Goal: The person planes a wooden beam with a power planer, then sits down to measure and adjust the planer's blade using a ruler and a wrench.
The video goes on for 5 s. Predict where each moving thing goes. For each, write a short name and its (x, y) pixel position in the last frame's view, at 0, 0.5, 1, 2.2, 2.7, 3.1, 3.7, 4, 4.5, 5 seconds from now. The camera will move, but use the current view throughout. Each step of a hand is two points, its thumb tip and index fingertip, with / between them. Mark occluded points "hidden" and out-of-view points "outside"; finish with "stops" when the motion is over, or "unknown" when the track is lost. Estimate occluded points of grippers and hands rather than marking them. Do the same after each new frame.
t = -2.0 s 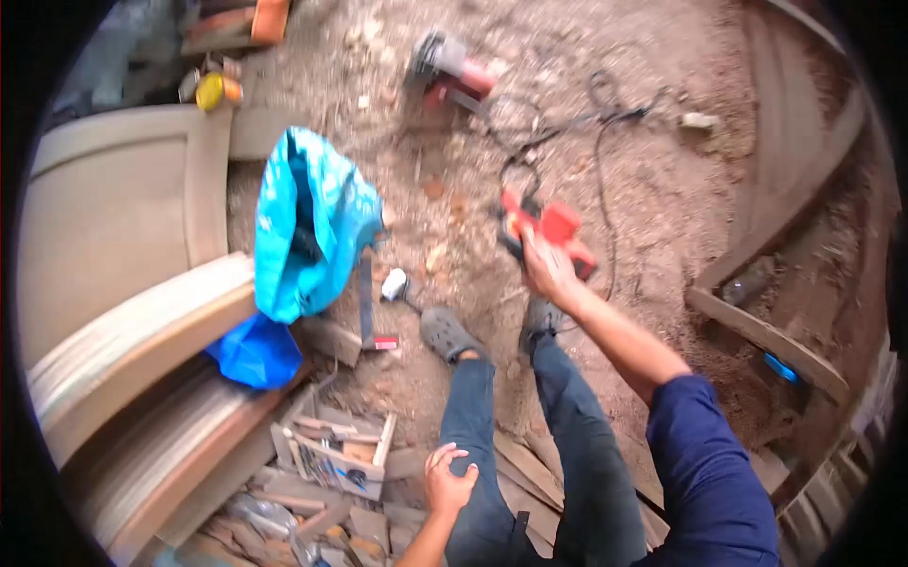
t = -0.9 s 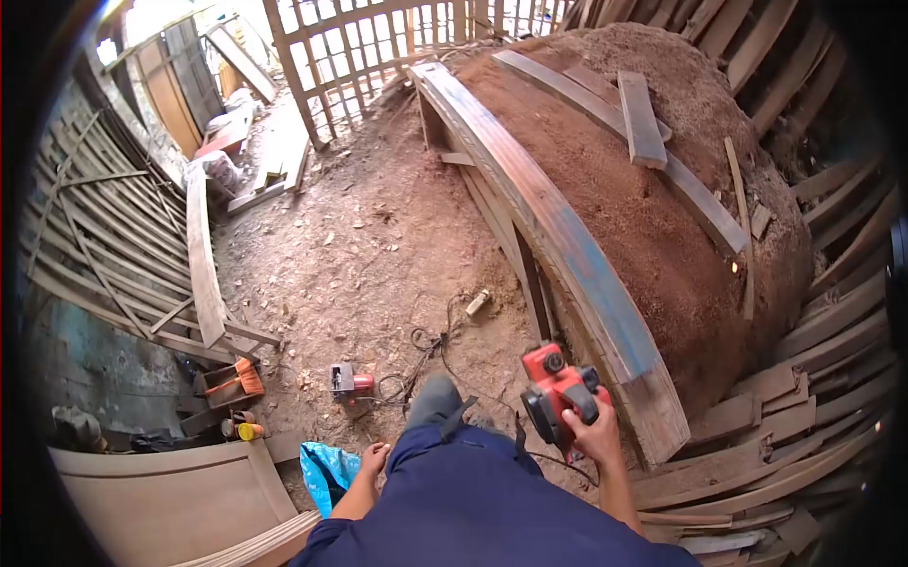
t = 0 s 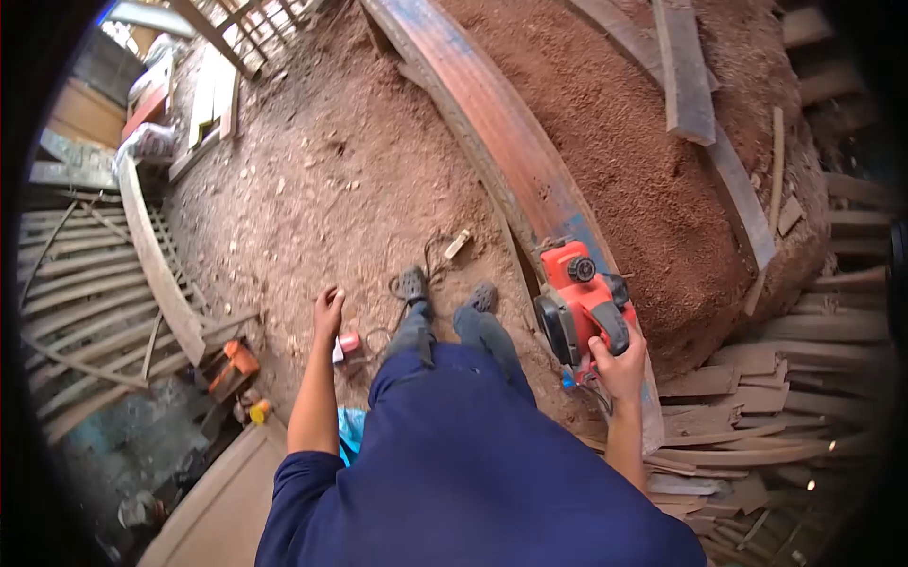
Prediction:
red electric power planer: (582, 308) (543, 268) (337, 297) (358, 315) (364, 310) (366, 305) (368, 290) (363, 262) (551, 295) (595, 294)
left hand: (343, 294)/(338, 287) (485, 325)/(492, 317) (313, 300)/(318, 305) (340, 318)/(341, 319) (346, 313)/(347, 314) (350, 309)/(350, 310) (352, 298)/(355, 297) (352, 290)/(367, 299) (543, 402)/(560, 328) (407, 302)/(397, 297)
right hand: (596, 338)/(600, 329) (541, 301)/(549, 279) (388, 286)/(376, 274) (471, 245)/(477, 248) (477, 250)/(482, 253) (470, 248)/(475, 253) (442, 252)/(443, 245) (364, 291)/(373, 279) (557, 331)/(567, 320) (602, 319)/(608, 310)

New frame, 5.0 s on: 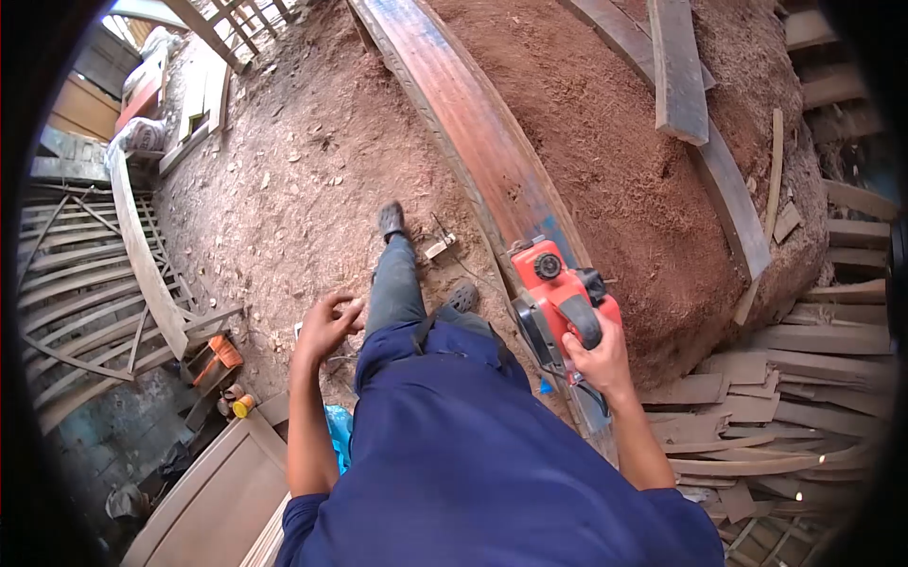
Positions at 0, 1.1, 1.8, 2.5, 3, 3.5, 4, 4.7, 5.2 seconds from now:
red electric power planer: (562, 306) (479, 127) (510, 204) (456, 114) (421, 63) (460, 78) (550, 249) (466, 96) (539, 236)
left hand: (365, 308)/(358, 301) (325, 324)/(330, 332) (339, 320)/(343, 327) (334, 317)/(339, 326) (331, 330)/(338, 339) (327, 338)/(334, 347) (334, 305)/(338, 312) (333, 313)/(338, 321) (327, 324)/(333, 328)
right hand: (568, 334)/(576, 324) (482, 142)/(489, 130) (517, 233)/(527, 223) (460, 119)/(468, 114) (413, 54)/(416, 51) (463, 85)/(467, 72) (563, 283)/(570, 273) (465, 96)/(470, 90) (547, 267)/(554, 243)

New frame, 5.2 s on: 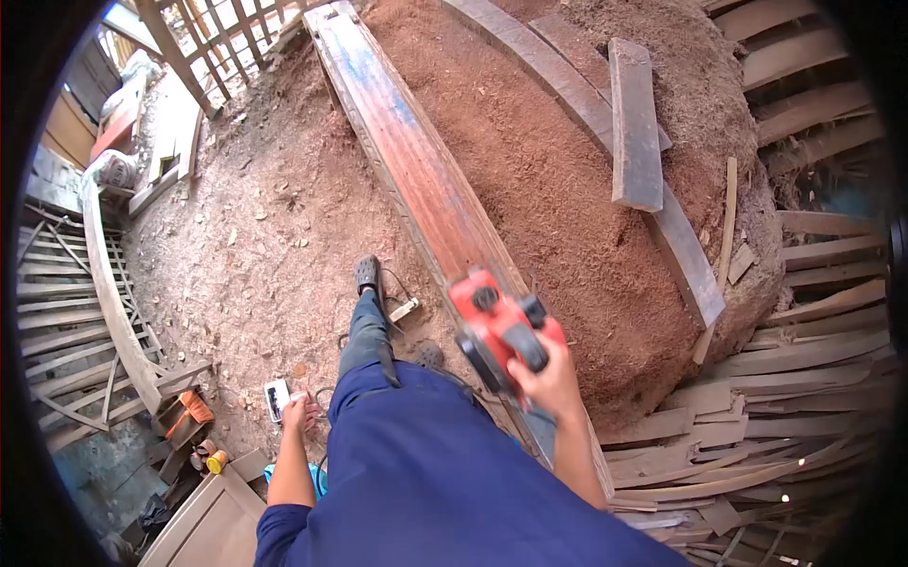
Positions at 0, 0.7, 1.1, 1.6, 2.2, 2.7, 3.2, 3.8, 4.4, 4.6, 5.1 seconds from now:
red electric power planer: (504, 333) (524, 506) (422, 564) outside outside (348, 558) (369, 525) (365, 487) (354, 502) stops
white power strip: (404, 309) (404, 309) (404, 309) (404, 309) (404, 309) (404, 309) (404, 309) (414, 330) (429, 373) stops
black power plug with cord: hidden hidden hidden hidden hidden hidden (411, 327) (419, 332) (435, 383) (436, 381) (451, 338)
left hand: (303, 394)/(309, 397) (330, 454)/(333, 453) outside/(370, 562) outside outside outside (356, 537)/(355, 534) (351, 496)/(352, 490) (339, 507)/(340, 502) (339, 511)/(340, 505) (342, 518)/(342, 512)
right hand: (512, 361)/(518, 338) (526, 532)/(535, 517) outside outside outside (406, 509)/(402, 499) (446, 377)/(447, 367) (422, 332)/(425, 328) (437, 386)/(439, 383) (438, 388)/(438, 384) (442, 353)/(448, 349)

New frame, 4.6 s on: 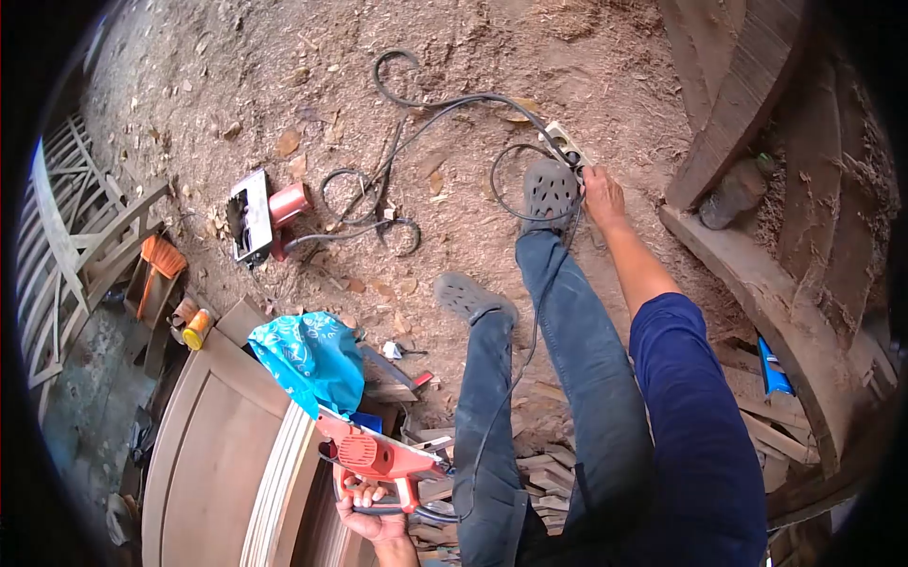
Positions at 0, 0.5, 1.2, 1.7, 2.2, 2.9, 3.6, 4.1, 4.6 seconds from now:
red electric power planer: (375, 459) (375, 478) (393, 501) (386, 482) (396, 350) (393, 315) stops
metal try square ruler with red handle: (393, 369) (393, 369) (393, 369) (393, 369) (393, 369) (393, 369) (381, 356) (383, 373) (365, 320)
black power plug with cord: (580, 170) (646, 80) (576, 41) stops
left hand: (345, 495)/(346, 482) (351, 514)/(351, 499) (397, 530)/(390, 518) (396, 495)/(390, 482) (405, 373)/(396, 360) (403, 336)/(406, 322) (398, 370)/(384, 377) (396, 386)/(378, 383) (375, 327)/(361, 321)
right hand: (585, 187)/(588, 178) (640, 104)/(654, 97) (503, 477)/(483, 454) (657, 356)/(639, 337) (425, 354)/(422, 321) (429, 333)/(414, 293) (426, 313)/(407, 289) (406, 310)/(393, 295) (412, 336)/(407, 322)

